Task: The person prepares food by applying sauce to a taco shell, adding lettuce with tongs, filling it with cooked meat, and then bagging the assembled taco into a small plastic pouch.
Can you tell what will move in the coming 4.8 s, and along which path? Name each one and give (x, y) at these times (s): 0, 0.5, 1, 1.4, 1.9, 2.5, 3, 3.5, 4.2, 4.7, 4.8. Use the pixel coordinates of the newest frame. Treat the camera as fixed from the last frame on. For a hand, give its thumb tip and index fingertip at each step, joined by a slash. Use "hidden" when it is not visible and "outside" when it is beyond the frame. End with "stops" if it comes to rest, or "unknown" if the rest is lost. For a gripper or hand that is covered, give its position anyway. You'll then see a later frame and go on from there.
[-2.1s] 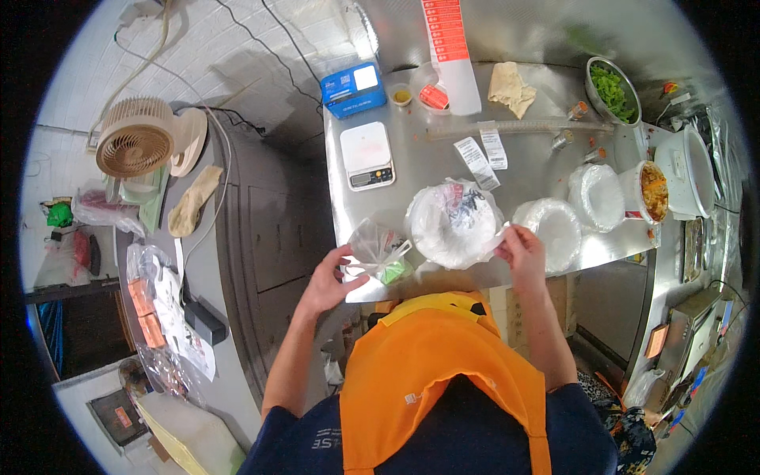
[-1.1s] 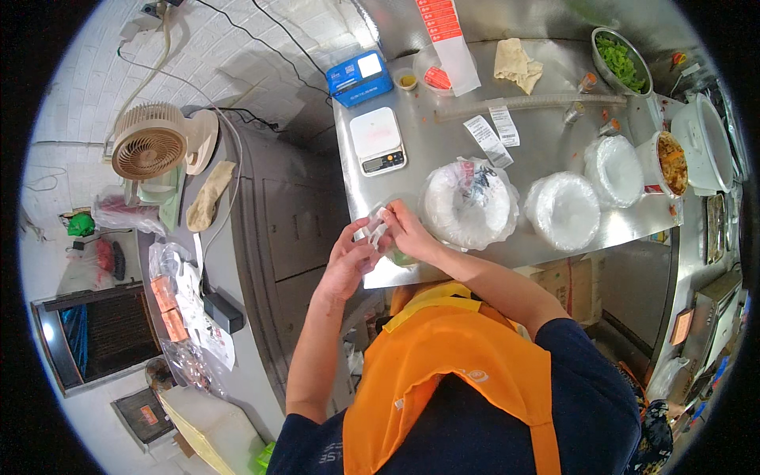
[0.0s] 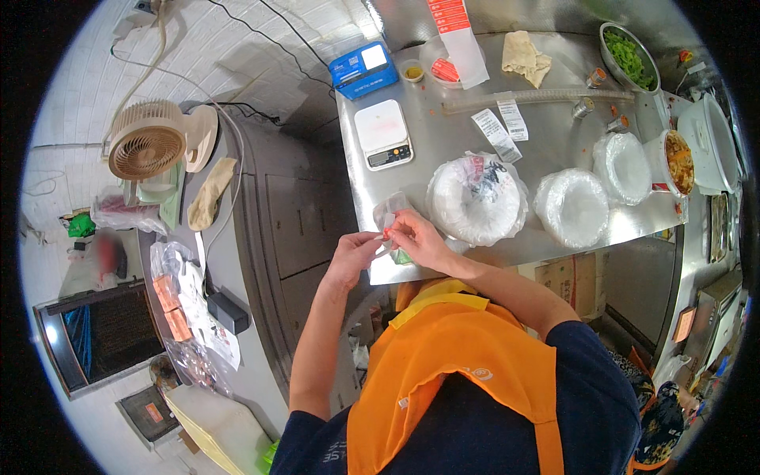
small plastic bag with food and green carton: (395, 226) (402, 228) (402, 231) (402, 231) (403, 230) (404, 233) (406, 248) (407, 226) (201, 450) hidden hidden
short white paper receipt: (512, 118) (508, 106) (520, 125) (522, 131) (362, 47) (369, 62) (350, 233) hidden hidden hidden hidden
left hand: (381, 239)/(386, 240) (389, 244)/(389, 242) (390, 252)/(391, 252) (389, 248)/(390, 252) (393, 256)/(394, 254) (393, 261)/(393, 258) (387, 254)/(389, 249) (397, 242)/(396, 243) outside (155, 433)/(153, 424) (167, 421)/(166, 411)
right hand: (392, 238)/(395, 229) (506, 123)/(507, 115) (539, 116)/(540, 119) (525, 128)/(528, 131) (375, 57)/(374, 59) (359, 79)/(371, 77) (362, 232)/(367, 226) (402, 223)/(401, 215) (346, 248)/(338, 243) (348, 304)/(345, 293) (354, 308)/(352, 297)

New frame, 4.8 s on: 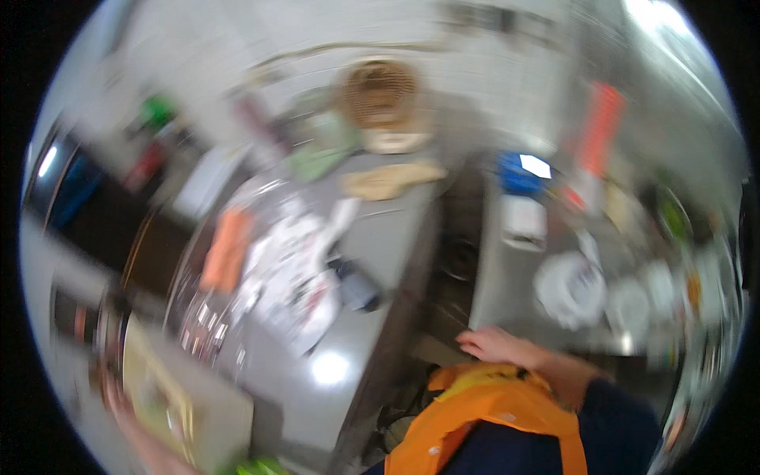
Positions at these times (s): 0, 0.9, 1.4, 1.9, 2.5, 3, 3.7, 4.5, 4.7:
long white paper receipt: (588, 248) (570, 242) (599, 240) (605, 251) stops
metal tongs: hidden hidden hidden (728, 312) (714, 328) (719, 268) (730, 310) (711, 333) (711, 333)
left hand: (111, 373)/(117, 363) (557, 235)/(560, 228) (549, 227)/(551, 222) (614, 254)/(616, 247) (677, 317)/(682, 315) (691, 312)/(696, 308) (682, 309)/(684, 305) (684, 327)/(687, 323) (682, 327)/(685, 322)
right hand: (461, 349)/(456, 341) (567, 268)/(568, 252) (584, 262)/(588, 258) (688, 325)/(685, 325) (702, 340)/(703, 346) (714, 286)/(714, 286) (728, 323)/(727, 329) (717, 330)/(721, 332) (726, 325)/(727, 329)

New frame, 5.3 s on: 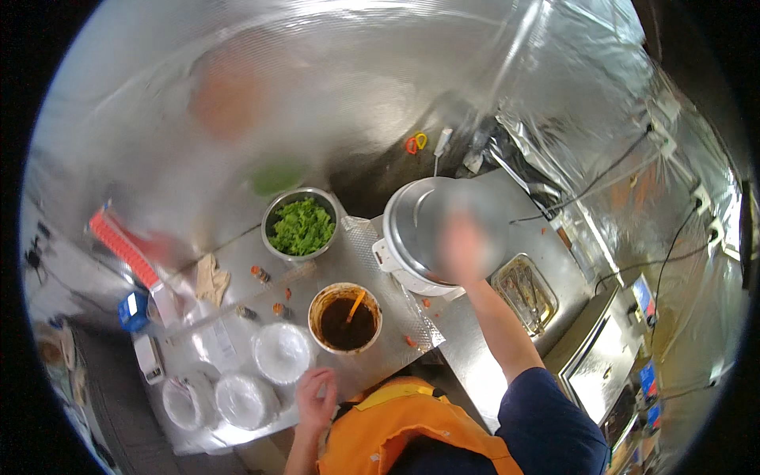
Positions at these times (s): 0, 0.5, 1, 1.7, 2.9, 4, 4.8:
metal tongs: (526, 296) (526, 296) (526, 296) (526, 296) (531, 296) (432, 360) (518, 321)
left hand: (331, 382)/(331, 376) (306, 390)/(310, 383) (341, 407)/(353, 395) (296, 474)/(295, 467) (335, 416)/(337, 407) (339, 402)/(345, 394) (459, 216)/(439, 201)
right hand: (449, 224)/(457, 205) (444, 277)/(460, 252) (442, 426)/(450, 413) (368, 445)/(368, 431) (526, 326)/(533, 327) (444, 382)/(453, 378) (509, 357)/(508, 359)

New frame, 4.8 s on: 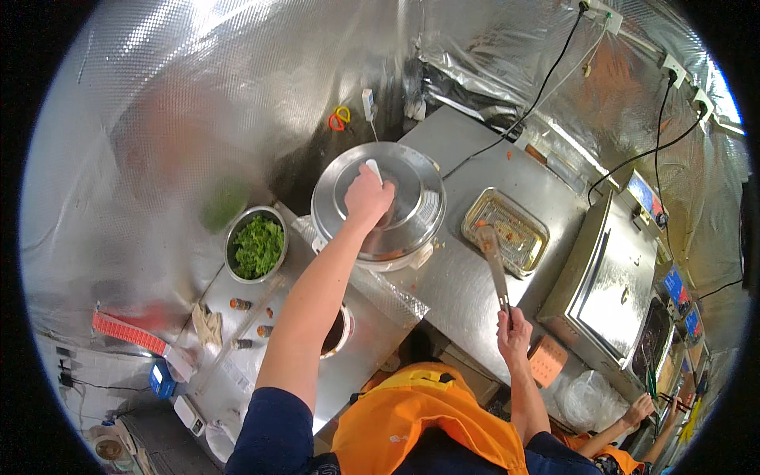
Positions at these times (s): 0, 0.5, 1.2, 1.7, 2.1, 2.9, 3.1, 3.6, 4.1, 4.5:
metal tongs: (496, 271) (483, 237) (271, 304) (263, 301) (572, 239) (517, 232) (509, 243) (506, 247) (498, 239) (498, 239)
left hand: (389, 181)/(365, 173) (376, 172)/(361, 161) (298, 368)/(287, 357) (276, 412)/(272, 406) (367, 212)/(353, 197) (368, 172)/(357, 162) (370, 177)/(359, 169) (337, 229)/(335, 216) (317, 358)/(316, 337) (337, 418)/(334, 409)
right hand: (501, 311)/(501, 313) (483, 278)/(485, 278) (308, 308)/(312, 289) (286, 303)/(296, 296) (575, 293)/(584, 279) (504, 262)/(520, 255) (499, 270)/(514, 265) (482, 275)/(509, 268) (433, 334)/(448, 313) (391, 397)/(376, 382)

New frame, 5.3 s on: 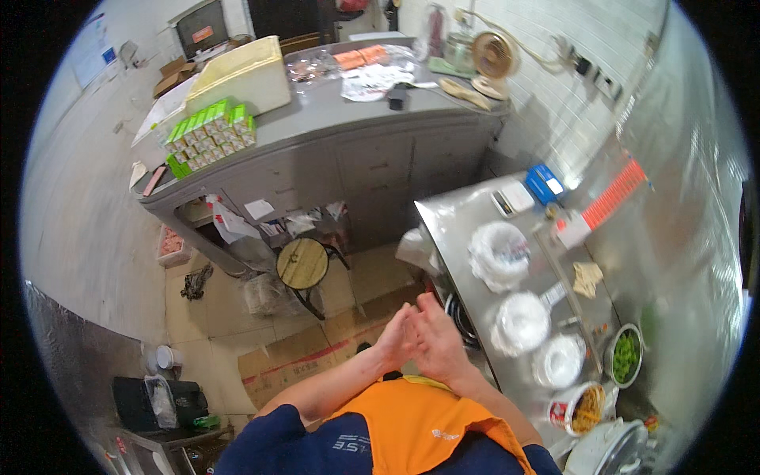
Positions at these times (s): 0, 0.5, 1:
left hand: (407, 305)/(431, 312) (336, 228)/(367, 227) (258, 196)/(284, 178)
right hand: (408, 343)/(412, 310) (342, 258)/(336, 232) (366, 140)/(341, 148)

